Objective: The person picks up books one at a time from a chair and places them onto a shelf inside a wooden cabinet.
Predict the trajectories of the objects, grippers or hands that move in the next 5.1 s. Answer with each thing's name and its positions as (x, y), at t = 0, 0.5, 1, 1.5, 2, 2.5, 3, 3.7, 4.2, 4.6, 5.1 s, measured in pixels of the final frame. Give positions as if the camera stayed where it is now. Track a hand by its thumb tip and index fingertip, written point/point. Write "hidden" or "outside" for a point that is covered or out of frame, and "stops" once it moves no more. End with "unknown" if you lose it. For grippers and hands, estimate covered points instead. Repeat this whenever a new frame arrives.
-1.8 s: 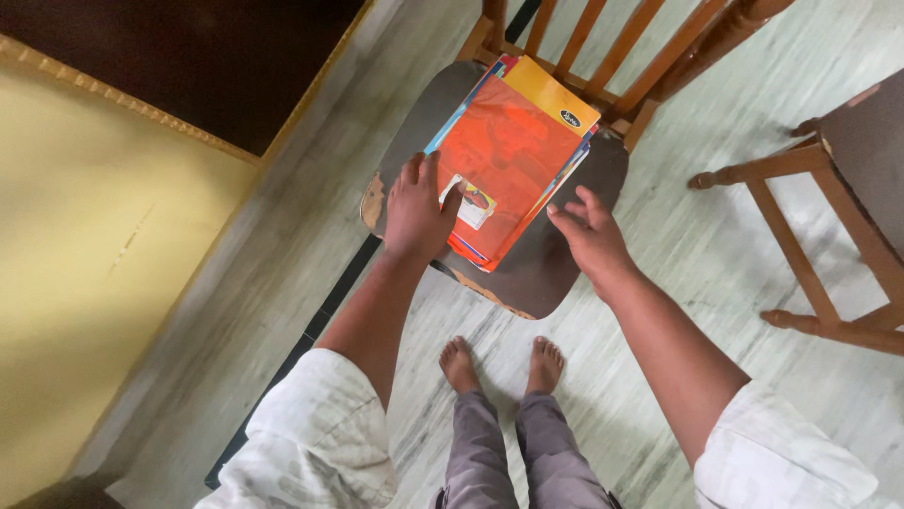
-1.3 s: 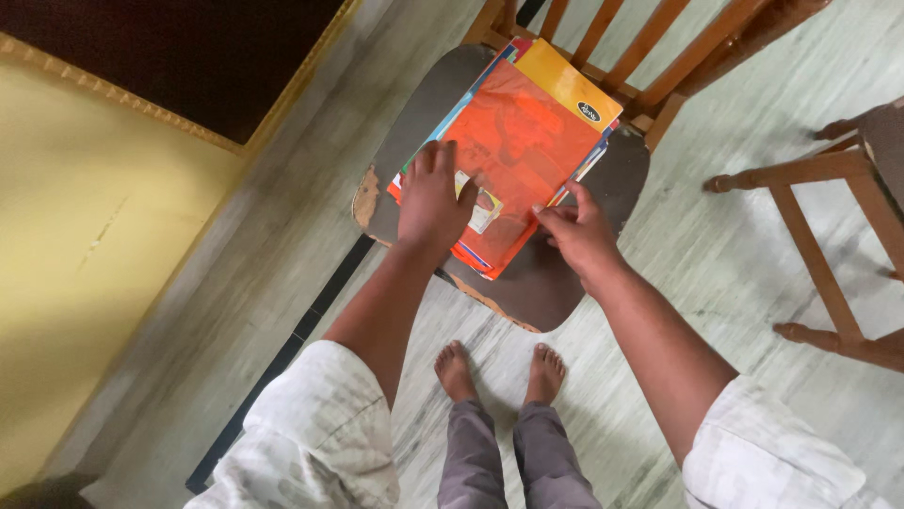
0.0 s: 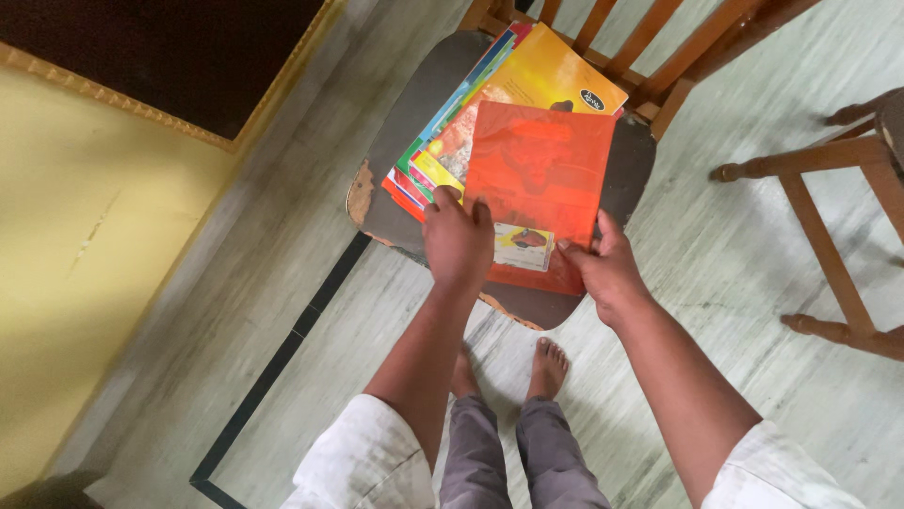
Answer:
orange-covered notebook with white label: (535, 195) (532, 207) (533, 209) (542, 207) (559, 214) (576, 205) (601, 263) hidden hidden hidden hidden
left hand: (481, 200)/(454, 195) (465, 200)/(466, 215) (458, 201)/(462, 203) (455, 192)/(463, 196) (457, 190)/(467, 196) (451, 175)/(462, 179) (439, 192)/(452, 193) (363, 302)/(379, 254) (323, 378)/(342, 319) (316, 468)/(338, 392) outside/(185, 447)
right hand: (561, 241)/(574, 209) (562, 245)/(570, 212) (566, 246)/(572, 197) (574, 238)/(581, 179) (585, 240)/(599, 170) (596, 228)/(605, 151) (611, 243)/(627, 149) (614, 357)/(645, 208) (667, 479)/(675, 267) outside/(676, 310) outside/(528, 376)

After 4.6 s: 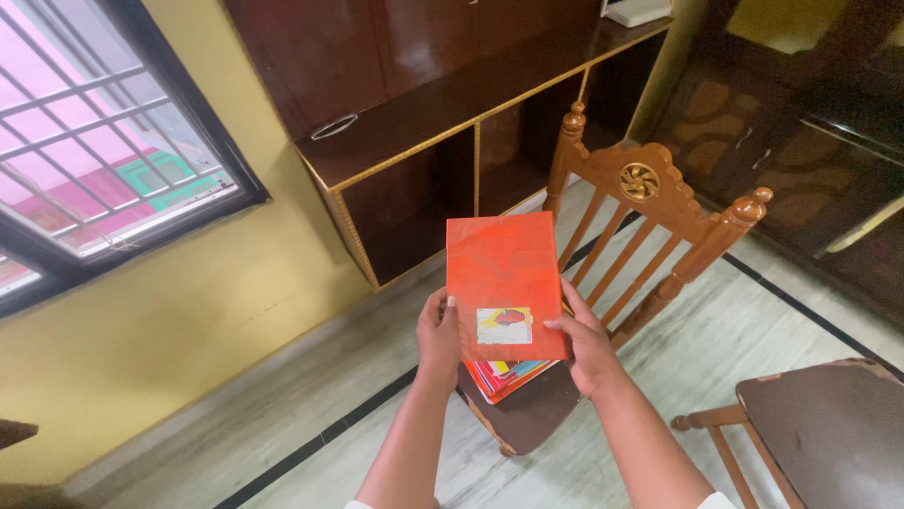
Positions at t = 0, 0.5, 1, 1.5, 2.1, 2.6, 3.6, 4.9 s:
orange-covered notebook with white label: (504, 287) (462, 287) (394, 317) (346, 345) (322, 341) (325, 339) (265, 372) outside
left hand: (452, 299)/(459, 289) (408, 304)/(415, 290) (339, 336)/(344, 323) (293, 367)/(298, 350) (268, 379)/(267, 360) (276, 392)/(267, 376) (219, 445)/(208, 427) outside
right hand: (550, 323)/(556, 279) (512, 321)/(514, 275) (442, 358)/(451, 304) (391, 389)/(405, 327) (378, 376)/(379, 312) (390, 357)/(373, 298) (344, 367)/(314, 315) (141, 495)/(104, 429)

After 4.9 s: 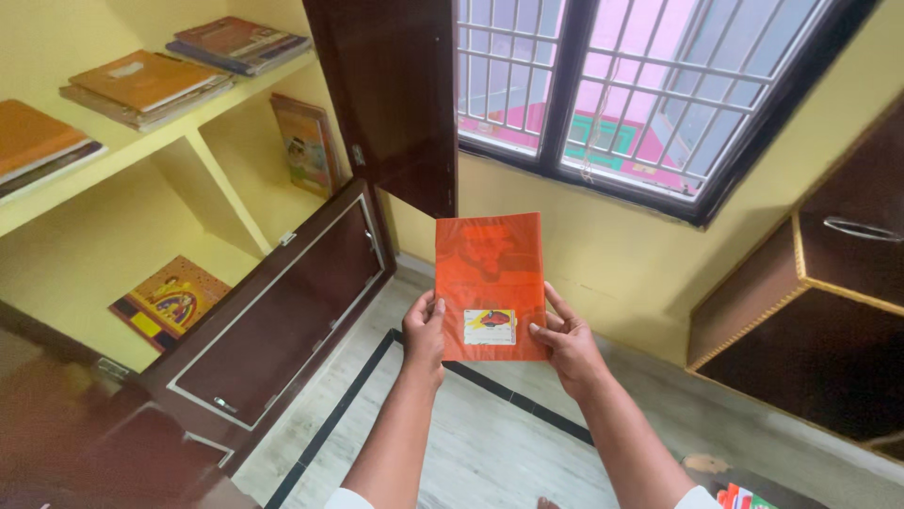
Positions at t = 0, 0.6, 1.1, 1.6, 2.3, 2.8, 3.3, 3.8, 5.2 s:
orange-covered notebook with white label: (490, 287) (475, 266) (469, 261) (441, 269) (366, 251) (312, 253) (279, 256) (262, 247) (206, 281)
left hand: (440, 300)/(443, 289) (431, 288)/(431, 277) (428, 289)/(426, 279) (405, 302)/(399, 292) (330, 282)/(328, 275) (278, 284)/(277, 278) (247, 290)/(245, 283) (237, 279)/(232, 276) (190, 300)/(172, 313)
right hand: (531, 326)/(544, 284) (524, 294)/(526, 256) (522, 280)/(516, 244) (495, 284)/(485, 248) (417, 261)/(410, 231) (357, 259)/(354, 229) (324, 259)/(317, 233) (309, 245)/(295, 221) (258, 277)/(231, 258)

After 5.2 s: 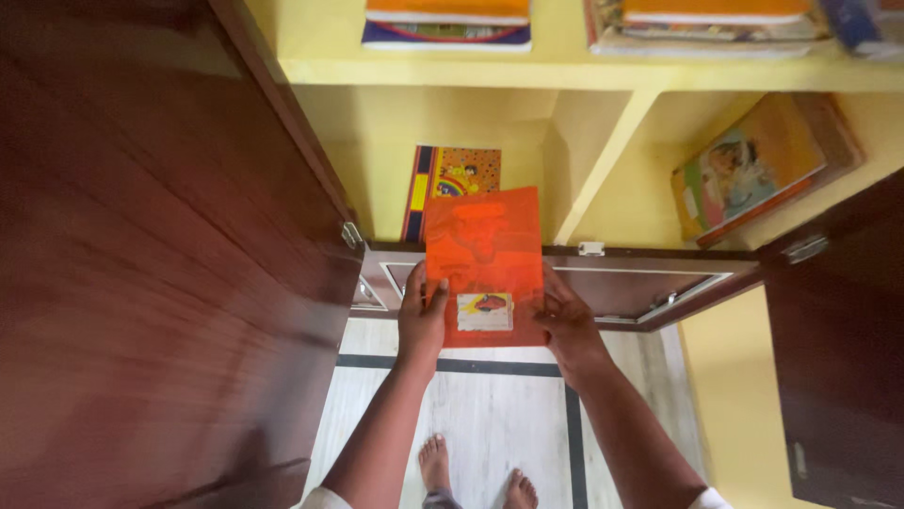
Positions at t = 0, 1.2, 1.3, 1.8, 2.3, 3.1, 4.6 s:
orange-covered notebook with white label: (484, 267) (457, 209) (458, 206) (453, 203) (455, 200) stops
left hand: (447, 281)/(425, 261) (428, 213)/(419, 200) (430, 211)/(419, 197) (431, 215)/(417, 196) (434, 215)/(416, 194) (446, 214)/(432, 193) (457, 238)/(437, 199)
right hand: (533, 326)/(535, 264) (488, 240)/(497, 211) (486, 232)/(494, 206) (484, 224)/(489, 200) (492, 225)/(489, 208) (471, 225)/(487, 205) (470, 238)/(478, 205)

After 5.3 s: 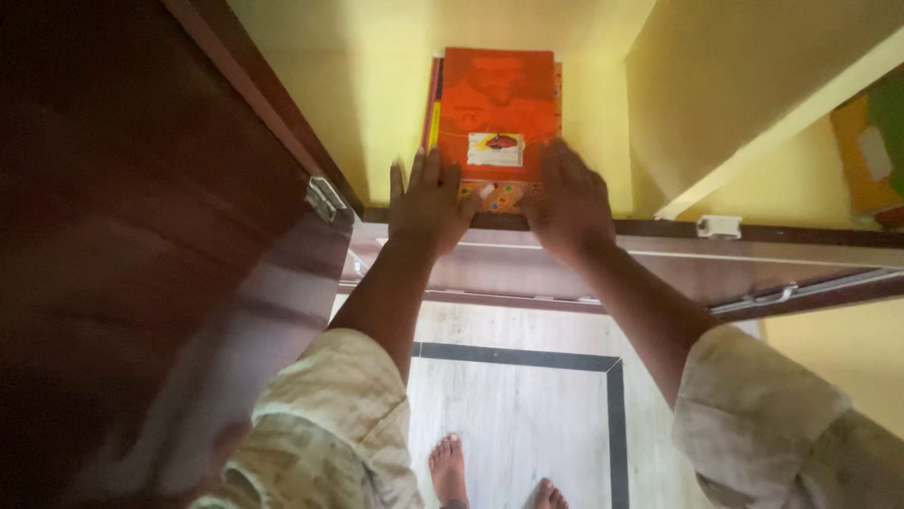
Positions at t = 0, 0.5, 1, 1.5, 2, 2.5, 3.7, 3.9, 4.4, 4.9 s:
left hand: (488, 189)/(454, 163) (486, 229)/(447, 183) (495, 275)/(452, 218) (504, 299)/(456, 238) (515, 332)/(448, 255) (519, 380)/(439, 286) (509, 468)/(431, 318) (503, 506)/(435, 359) outside/(502, 488) outside
right hand: (523, 198)/(549, 142) (528, 257)/(556, 193) (554, 291)/(589, 224) (605, 314)/(664, 230) (667, 344)/(757, 244) (724, 416)/(865, 286) outside outside outside outside

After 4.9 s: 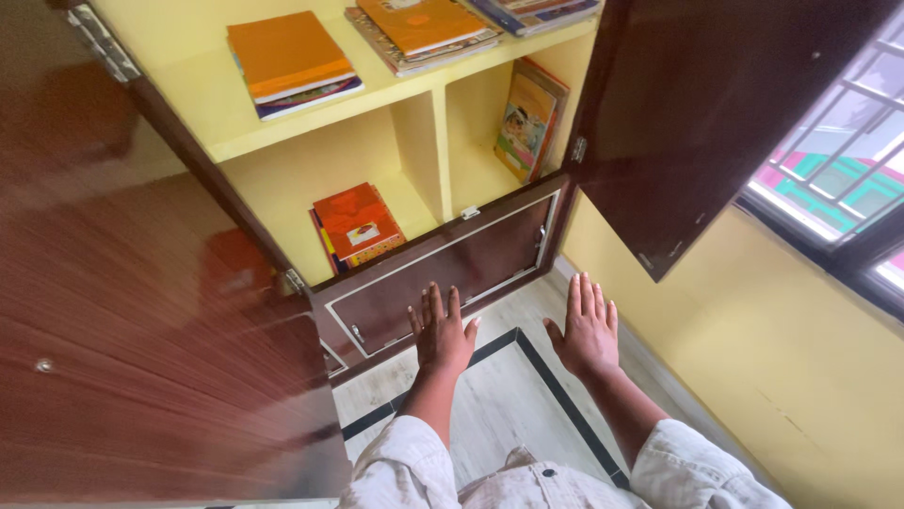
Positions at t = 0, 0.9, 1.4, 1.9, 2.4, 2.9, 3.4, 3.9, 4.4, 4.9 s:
left hand: (477, 320)/(451, 286) (576, 380)/(552, 339) (597, 412)/(573, 367) (589, 417)/(577, 369) (605, 439)/(600, 387) (641, 478)/(640, 425) outside/(697, 481) outside outside outside
right hand: (545, 319)/(578, 276) (656, 391)/(693, 346) (680, 430)/(720, 384) (670, 438)/(719, 407) (687, 483)/(752, 466) outside outside outside outside outside

